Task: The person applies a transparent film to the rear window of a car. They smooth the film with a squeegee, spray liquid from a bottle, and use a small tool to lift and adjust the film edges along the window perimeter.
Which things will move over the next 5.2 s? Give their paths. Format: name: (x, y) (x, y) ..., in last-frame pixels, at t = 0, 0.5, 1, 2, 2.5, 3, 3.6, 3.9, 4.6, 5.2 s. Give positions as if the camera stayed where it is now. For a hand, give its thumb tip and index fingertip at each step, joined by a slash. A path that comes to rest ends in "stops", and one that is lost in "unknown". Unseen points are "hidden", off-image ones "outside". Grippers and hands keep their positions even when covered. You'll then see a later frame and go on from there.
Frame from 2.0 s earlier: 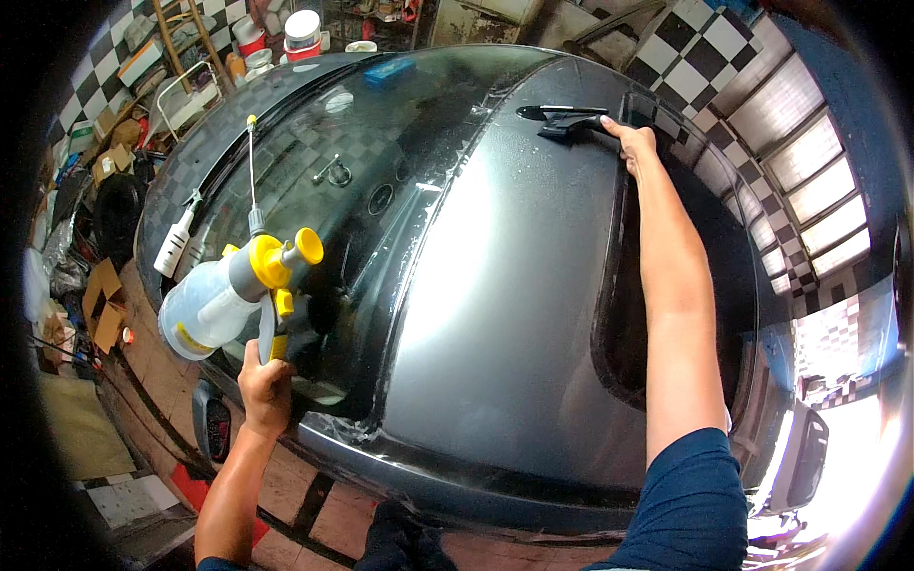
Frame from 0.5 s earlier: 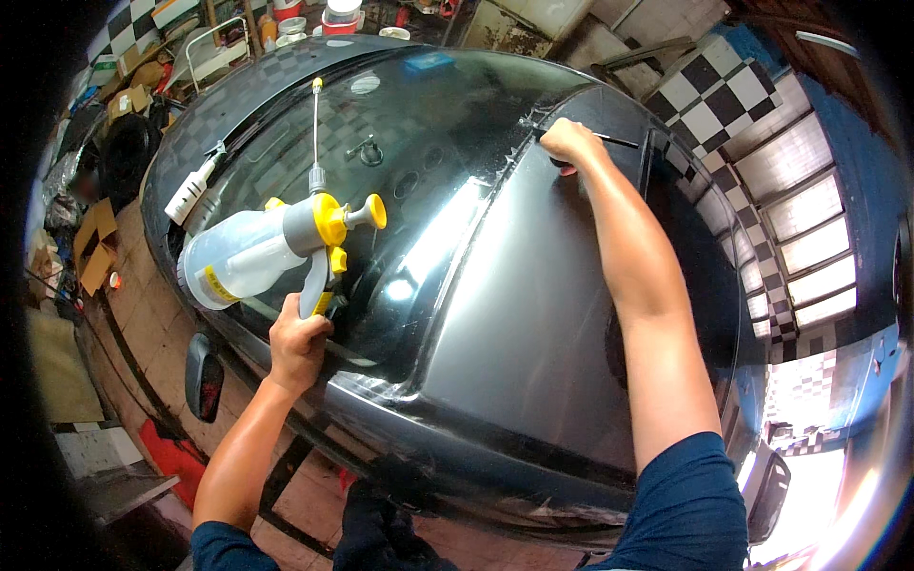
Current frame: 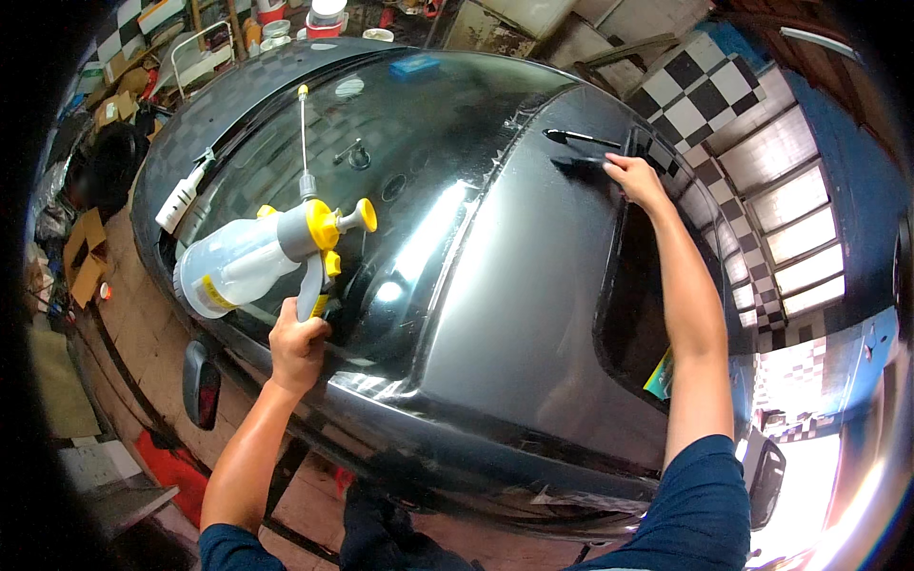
pump sprayer with yellow top: (257, 254) (258, 252) (251, 258) (257, 256) (259, 256) (185, 294) outside outside (265, 543) (280, 568)
black squeegee: (586, 167) (574, 152) (508, 241) (639, 484) (646, 560) outside (687, 558) (681, 565) outside outside
left hand: (317, 333)/(323, 327) (312, 333)/(318, 327) (313, 328)/(318, 325) (322, 317)/(328, 315) (315, 309)/(321, 308) (157, 271)/(149, 272) outside outside (196, 566)/(189, 555) outside
right hand: (606, 167)/(609, 156) (590, 161)/(594, 151) (537, 249)/(535, 227) (658, 501)/(668, 465) outside/(668, 562) outside outside outside outside outside

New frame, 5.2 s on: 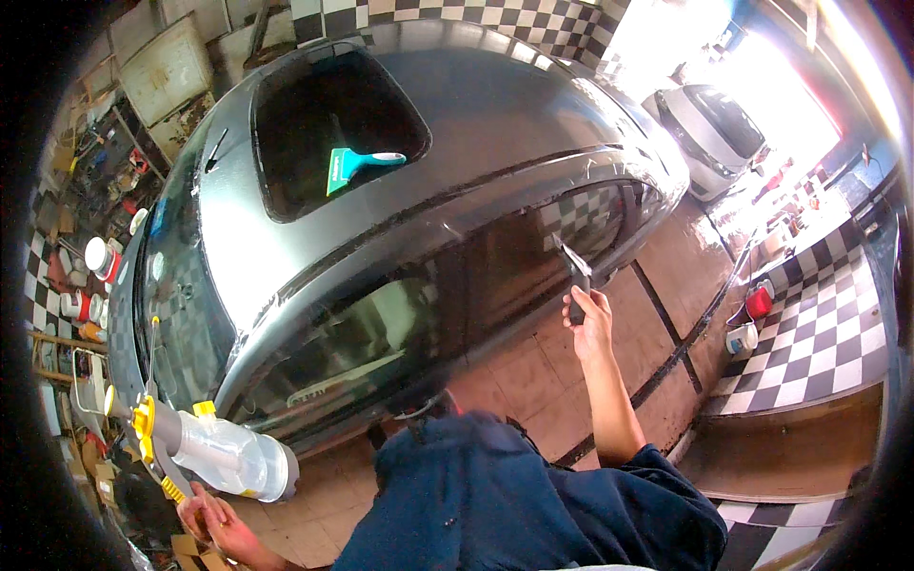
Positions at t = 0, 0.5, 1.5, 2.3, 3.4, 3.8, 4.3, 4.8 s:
pump sprayer with yellow top: (214, 450) (178, 365) outside (375, 550) (414, 548) (408, 557) (366, 560) (315, 570)
black squeegee: (576, 274) (528, 185) (370, 183) (376, 189) (522, 399) (496, 439) (478, 458) (419, 491)
left hand: (200, 501)/(200, 502) (146, 469)/(145, 473) outside outside (404, 548)/(408, 550) (398, 567)/(403, 567) (357, 565)/(360, 564) outside
right hand: (577, 287)/(583, 290) (527, 205)/(538, 201) (374, 211)/(381, 196) (376, 222)/(381, 209) (513, 403)/(517, 402) (492, 442)/(495, 443) (474, 465)/(477, 464) (426, 501)/(430, 499)

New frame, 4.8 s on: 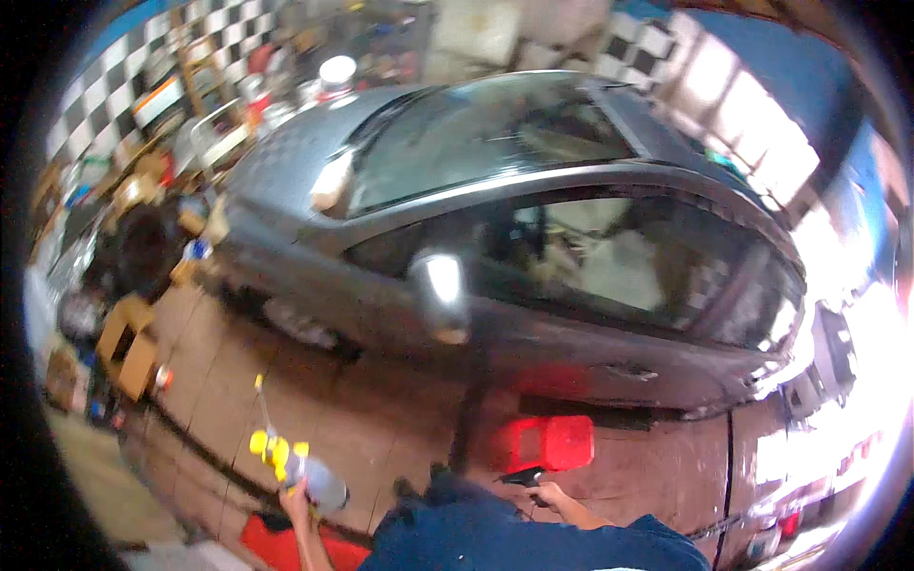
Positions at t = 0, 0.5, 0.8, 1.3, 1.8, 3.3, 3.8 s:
pump sprayer with yellow top: (310, 475) (205, 294) (222, 266) (287, 390) (309, 418) (331, 425) (364, 436)
black squeegee: (526, 478) (505, 464) (487, 449) (484, 457) (489, 487) (568, 488) (650, 488)
left hand: (301, 479)/(299, 479) (194, 331)/(189, 332) (196, 288)/(199, 298) (286, 396)/(284, 399) (313, 428)/(311, 426) (317, 418)/(328, 425) (356, 421)/(366, 425)
right hand: (525, 493)/(529, 494) (501, 465)/(502, 469) (491, 455)/(491, 461) (496, 473)/(500, 475) (498, 506)/(505, 508) (561, 493)/(557, 498) (643, 490)/(641, 494)

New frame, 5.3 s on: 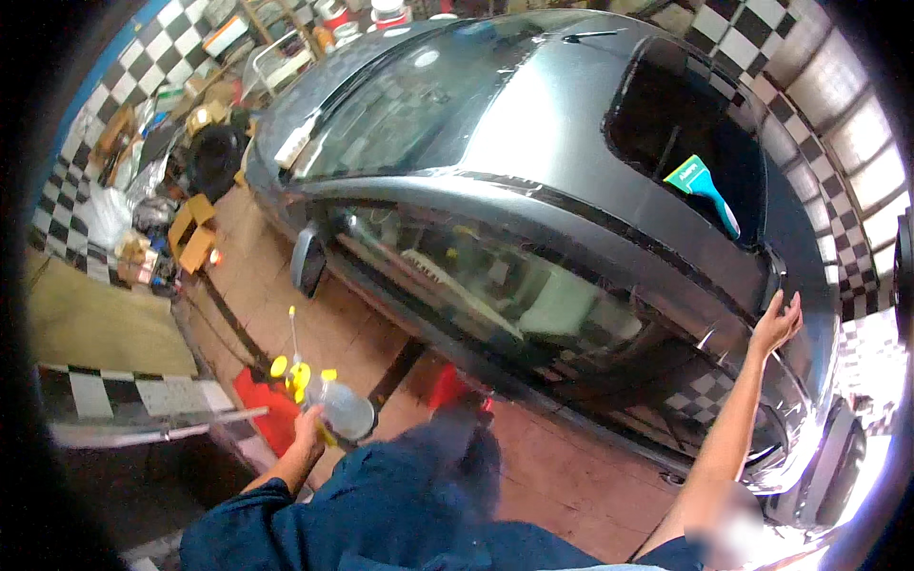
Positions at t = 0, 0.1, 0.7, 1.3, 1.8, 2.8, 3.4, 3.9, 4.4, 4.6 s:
pump sprayer with yellow top: (333, 401) (334, 400) (445, 387) (577, 458) (571, 480) (512, 425) (473, 381) (432, 354) (424, 358) (419, 351)
transparent film strip: (578, 217) (578, 217) (578, 217) (578, 217) (512, 204) (519, 207) (513, 206) (503, 209) stops
left hand: (315, 412)/(317, 414) (321, 411)/(322, 411) (479, 470)/(471, 424) (415, 199)/(418, 207) (409, 189)/(413, 194) (429, 170)/(443, 170) (424, 160)/(431, 162) (414, 158)/(416, 171) (443, 133)/(433, 138) (459, 136)/(449, 140)
right hand: (780, 288)/(794, 287) (777, 294)/(794, 293) (427, 440)/(454, 416) (589, 494)/(599, 481) (583, 511)/(594, 506) (538, 460)/(528, 466) (483, 418)/(478, 426) (435, 387)/(431, 383) (426, 382)/(419, 383) (409, 375)/(405, 378)

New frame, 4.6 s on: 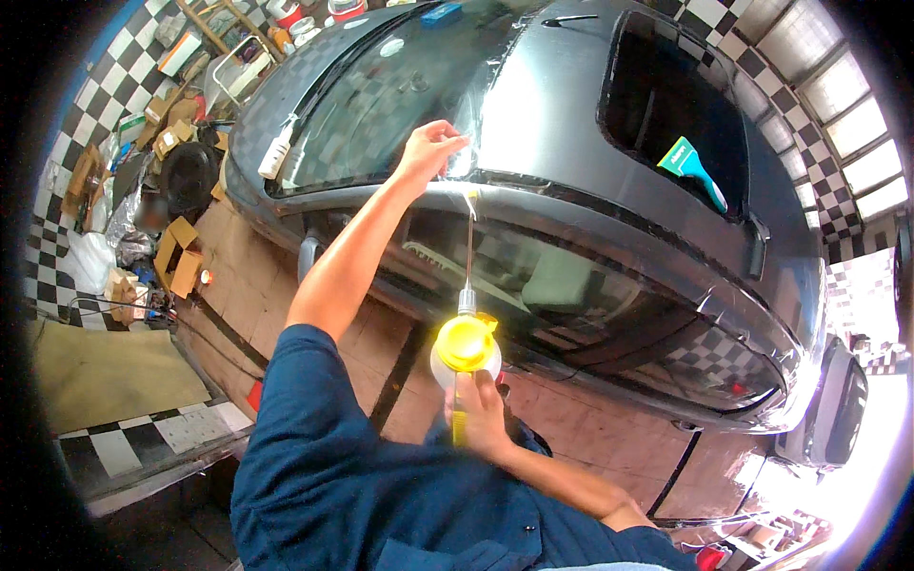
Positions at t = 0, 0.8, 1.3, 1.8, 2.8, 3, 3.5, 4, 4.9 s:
pump sprayer with yellow top: (466, 351) (450, 329) (444, 318) (435, 308) (443, 320) (472, 342) (577, 410) (583, 425) (581, 400)
transparent film strip: (507, 197) (520, 194) (523, 196) (531, 194) (538, 191) (521, 192) (515, 202) (528, 209) (532, 201)
left hand: (469, 141)/(459, 145) (510, 157)/(503, 156) (514, 161)/(507, 158) (511, 159)/(503, 156) (428, 137)/(430, 142) (413, 153)/(418, 161) (433, 195)/(449, 203) (502, 196)/(509, 197) (525, 198)/(524, 194)
right hand: (462, 375)/(456, 377) (441, 352)/(438, 358) (430, 342)/(429, 341) (415, 334)/(419, 335) (428, 344)/(430, 347) (472, 366)/(473, 374) (596, 435)/(587, 442) (621, 447)/(601, 448) (617, 421)/(599, 431)

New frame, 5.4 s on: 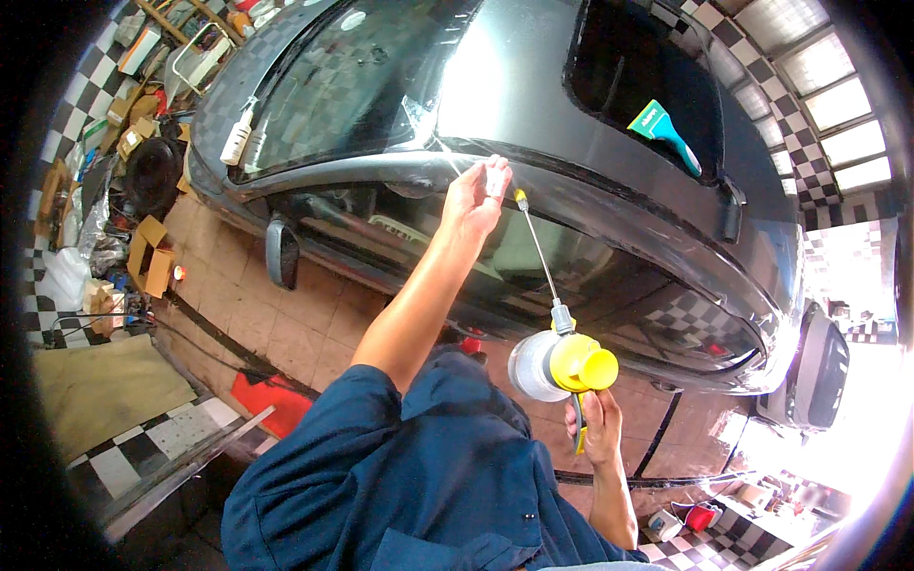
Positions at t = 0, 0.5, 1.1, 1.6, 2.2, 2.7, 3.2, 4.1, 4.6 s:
pump sprayer with yellow top: (557, 365) (544, 350) (563, 362) (565, 367) (576, 375) (577, 377) (579, 381) (591, 383) (592, 383)
transparent film strip: (497, 166) (491, 164) (513, 170) (520, 172) (541, 179) (542, 181) (564, 185) (582, 190) (582, 194)
left hand: (479, 163)/(486, 161) (467, 162)/(481, 159) (498, 164)/(500, 168) (502, 173)/(505, 170) (528, 175)/(533, 173) (533, 171)/(535, 170) (557, 172)/(562, 177) (573, 185)/(580, 185) (576, 188)/(583, 186)
right hand: (591, 391)/(575, 392) (576, 373)/(562, 381) (591, 389)/(575, 390) (592, 397)/(577, 393) (600, 405)/(585, 405) (599, 409)/(584, 409) (597, 414)/(581, 413) (603, 416)/(591, 423) (604, 418)/(592, 412)

